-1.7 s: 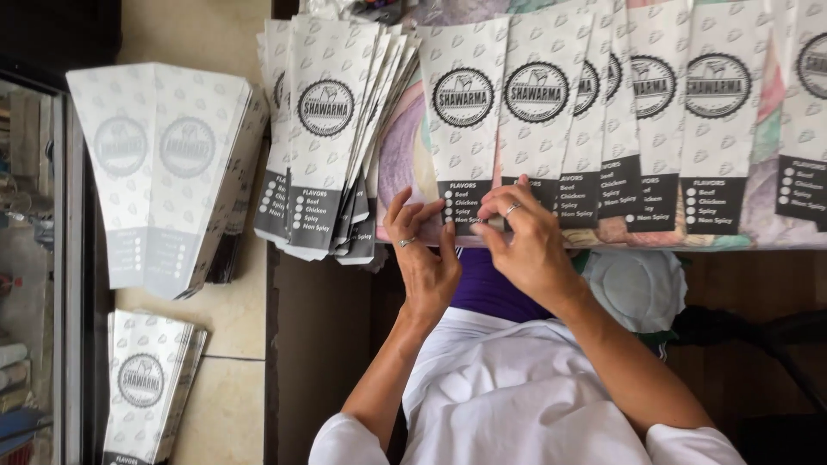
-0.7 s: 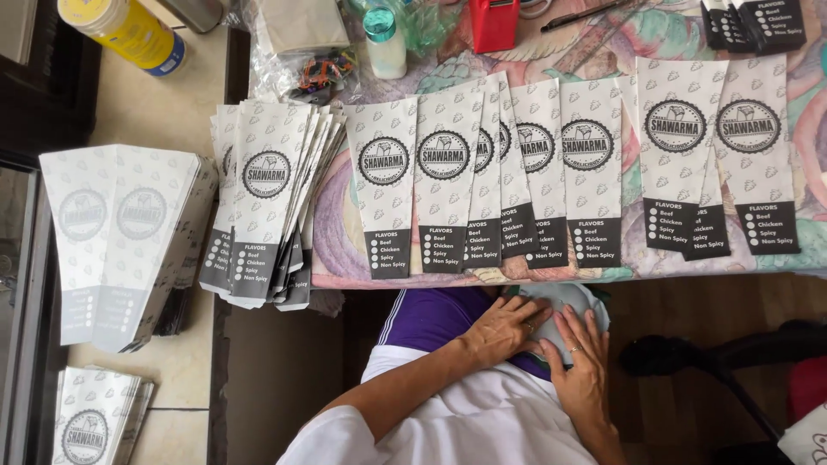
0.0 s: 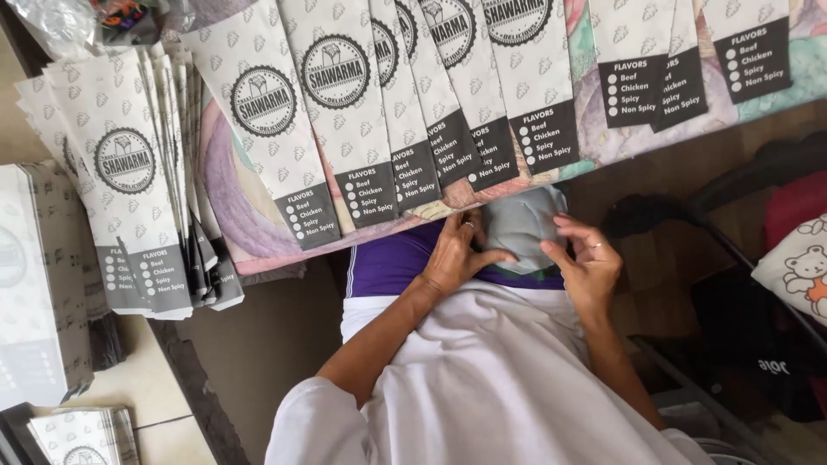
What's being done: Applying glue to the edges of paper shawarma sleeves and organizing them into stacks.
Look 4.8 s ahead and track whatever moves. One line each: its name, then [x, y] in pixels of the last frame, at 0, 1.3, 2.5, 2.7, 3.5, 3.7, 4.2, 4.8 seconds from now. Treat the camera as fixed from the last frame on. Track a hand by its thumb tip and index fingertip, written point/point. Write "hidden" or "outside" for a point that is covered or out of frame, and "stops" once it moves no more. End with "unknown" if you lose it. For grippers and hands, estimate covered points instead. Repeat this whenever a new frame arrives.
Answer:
bunch of printed shawarma sleeves: [446, 78] [446, 78] [446, 78] [469, 68] [438, 70] [436, 70] [445, 66] [367, 49]
left hand: [511, 260]/[486, 231] [477, 235]/[472, 240] [312, 153]/[233, 107] [350, 144]/[262, 94] [392, 76]/[325, 58] [414, 91]/[357, 85] [405, 97]/[375, 89] [357, 70]/[357, 82]
right hand: [536, 245]/[557, 239] [546, 238]/[552, 235] [688, 10]/outside [626, 7]/outside [456, 70]/outside [453, 73]/outside [441, 108]/[478, 67] [455, 58]/[424, 18]

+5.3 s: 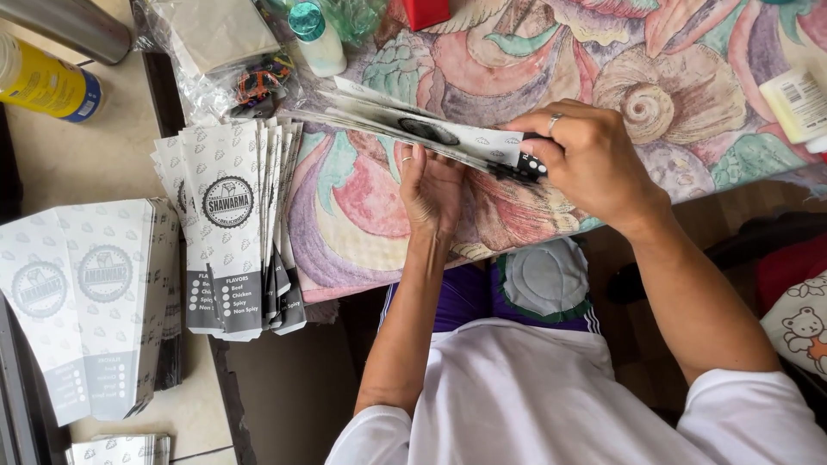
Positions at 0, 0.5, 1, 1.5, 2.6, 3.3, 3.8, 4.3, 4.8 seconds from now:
bunch of printed shawarma sleeves: [433, 134] [448, 118] [478, 136] [477, 161] [500, 159] [481, 172] stops
left hand: [423, 150]/[416, 133] [438, 129]/[428, 157] [412, 173]/[370, 135] [425, 175]/[389, 118] [435, 167]/[395, 112] [436, 174]/[405, 123] stops
right hand: [520, 149]/[507, 117] [490, 208]/[566, 132] [539, 158]/[561, 140] [572, 145]/[590, 127] [625, 136]/[645, 125] [607, 148]/[608, 140] [604, 141]/[606, 136] [596, 136]/[592, 128] [600, 146]/[599, 142]

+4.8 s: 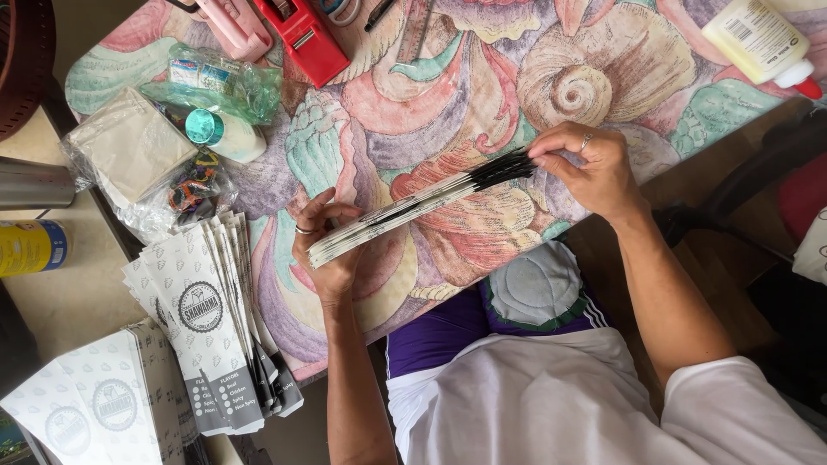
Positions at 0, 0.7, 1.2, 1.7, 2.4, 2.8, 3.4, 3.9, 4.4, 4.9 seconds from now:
bunch of printed shawarma sleeves: [426, 204] [425, 202] [424, 205] [431, 218] [458, 283] [476, 335] outside outside [500, 422] [463, 251]
left hand: [374, 228]/[331, 193] [378, 225]/[334, 192] [378, 223]/[337, 191] [382, 235]/[342, 202] [342, 333]/[295, 253] outside [502, 448]/[507, 437] outside [492, 414]/[504, 398] [368, 306]/[360, 285]
right hand: [537, 155]/[533, 154] [544, 158]/[542, 155] [537, 174]/[529, 135] [510, 187]/[514, 127] [569, 265]/[579, 216] [578, 446]/[585, 448] [575, 428]/[560, 403] outside [545, 434]/[489, 342] [569, 197]/[586, 174]

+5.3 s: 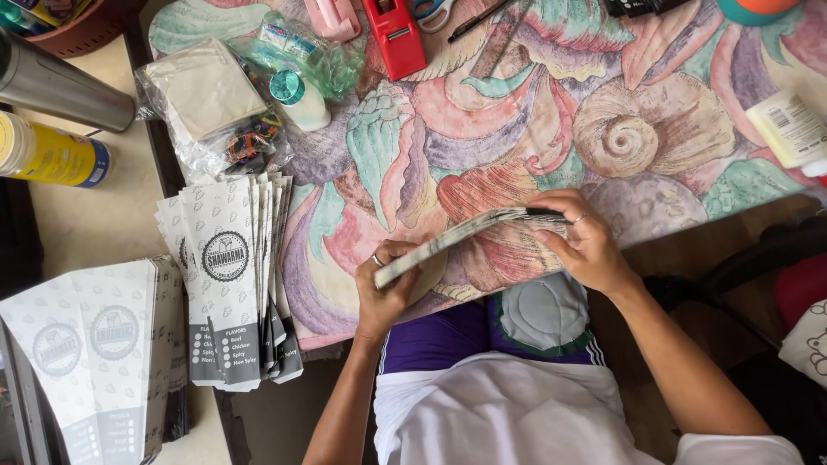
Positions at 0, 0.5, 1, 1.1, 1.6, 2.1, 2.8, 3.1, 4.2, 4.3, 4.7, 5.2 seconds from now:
bunch of printed shawarma sleeves: [468, 230] [514, 119] outside outside hidden hidden hidden hidden hidden hidden hidden hidden
white and black shawarma sleeve: [229, 280] [229, 280] [231, 281] [234, 280] [409, 216] [486, 172] [483, 182] [482, 181] [487, 181] [515, 164] [587, 140] [587, 140]
white and black shawarma sleeve: hidden hidden hidden hidden [364, 204] [379, 205] [384, 207] [384, 207] [382, 209] [398, 197] [477, 176] [478, 182]
left hand: [425, 263]/[414, 250] [309, 237]/[295, 227] [253, 282]/[223, 260] [268, 277]/[231, 257] [428, 236]/[406, 208] [395, 258]/[392, 220] [516, 279]/[512, 273] [511, 270]/[508, 268] [441, 279]/[445, 242] [451, 275]/[458, 236] [495, 267]/[497, 254] [511, 282]/[506, 277]
right hand: [531, 231]/[532, 202] [611, 134]/[619, 114] [648, 23]/[647, 46] [638, 48]/[642, 57] [445, 262]/[436, 237] [511, 233]/[510, 213] [523, 271]/[524, 269] [520, 267]/[527, 266] [524, 259]/[511, 244] [552, 249]/[537, 235] [543, 262]/[543, 254] [517, 276]/[520, 274]

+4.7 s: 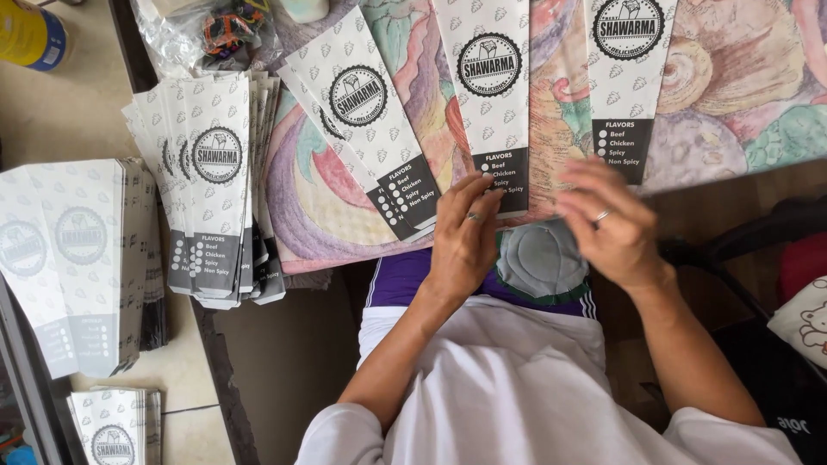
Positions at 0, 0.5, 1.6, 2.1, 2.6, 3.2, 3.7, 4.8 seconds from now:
white and black shawarma sleeve: [627, 62] [627, 62] [627, 62] [712, 50] [758, 51] [752, 71] stops
white and black shawarma sleeve: [492, 96] [491, 104] [496, 100] [634, 65] [690, 54] [679, 71] stops
white and black shawarma sleeve: [371, 125] [371, 125] [371, 125] [371, 125] [371, 125] [379, 118] [463, 107] [472, 108]
left hand: [498, 206]/[503, 191] [513, 225]/[509, 219] [500, 216]/[512, 184] [615, 185]/[635, 151] [676, 175]/[695, 141] [427, 200]/[431, 157] [496, 224]/[491, 211] [488, 223]/[485, 219]
right hand: [552, 206]/[553, 196] [521, 218]/[524, 216] [569, 187]/[564, 182] [725, 156]/[722, 137] [789, 145]/[774, 126] [648, 177]/[639, 165] [502, 221]/[501, 209] [503, 217]/[506, 218]

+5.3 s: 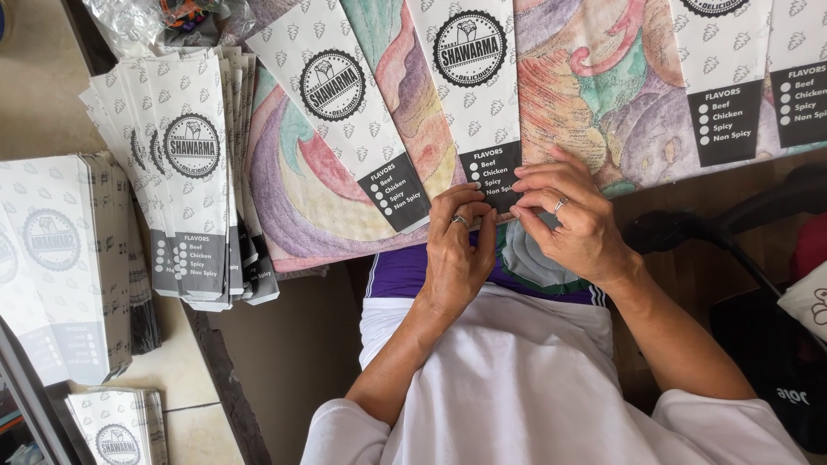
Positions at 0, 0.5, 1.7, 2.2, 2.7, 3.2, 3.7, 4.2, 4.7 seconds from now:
white and black shawarma sleeve: [721, 45] [721, 45] [749, 27] [740, 35] stops
white and black shawarma sleeve: [477, 83] [476, 84] [657, 32] [659, 40] stops
white and black shawarma sleeve: [349, 116] [349, 116] [349, 116] [395, 93] [463, 93] [459, 92] [460, 90] [513, 71] [586, 47]
left hand: [492, 209]/[490, 211] [480, 207]/[487, 207] [666, 160]/[693, 135] [453, 197]/[446, 170] [480, 229]/[473, 215] [488, 221]/[485, 212] [474, 211]/[479, 201] [515, 200]/[531, 172] [575, 178]/[598, 152]
right hand: [508, 204]/[520, 207] [517, 200]/[520, 199] [731, 144]/[739, 127] [584, 180]/[584, 167] [480, 228]/[485, 218] [495, 218]/[497, 216] [496, 205]/[505, 208] [635, 164]/[633, 152] [656, 161]/[662, 143]

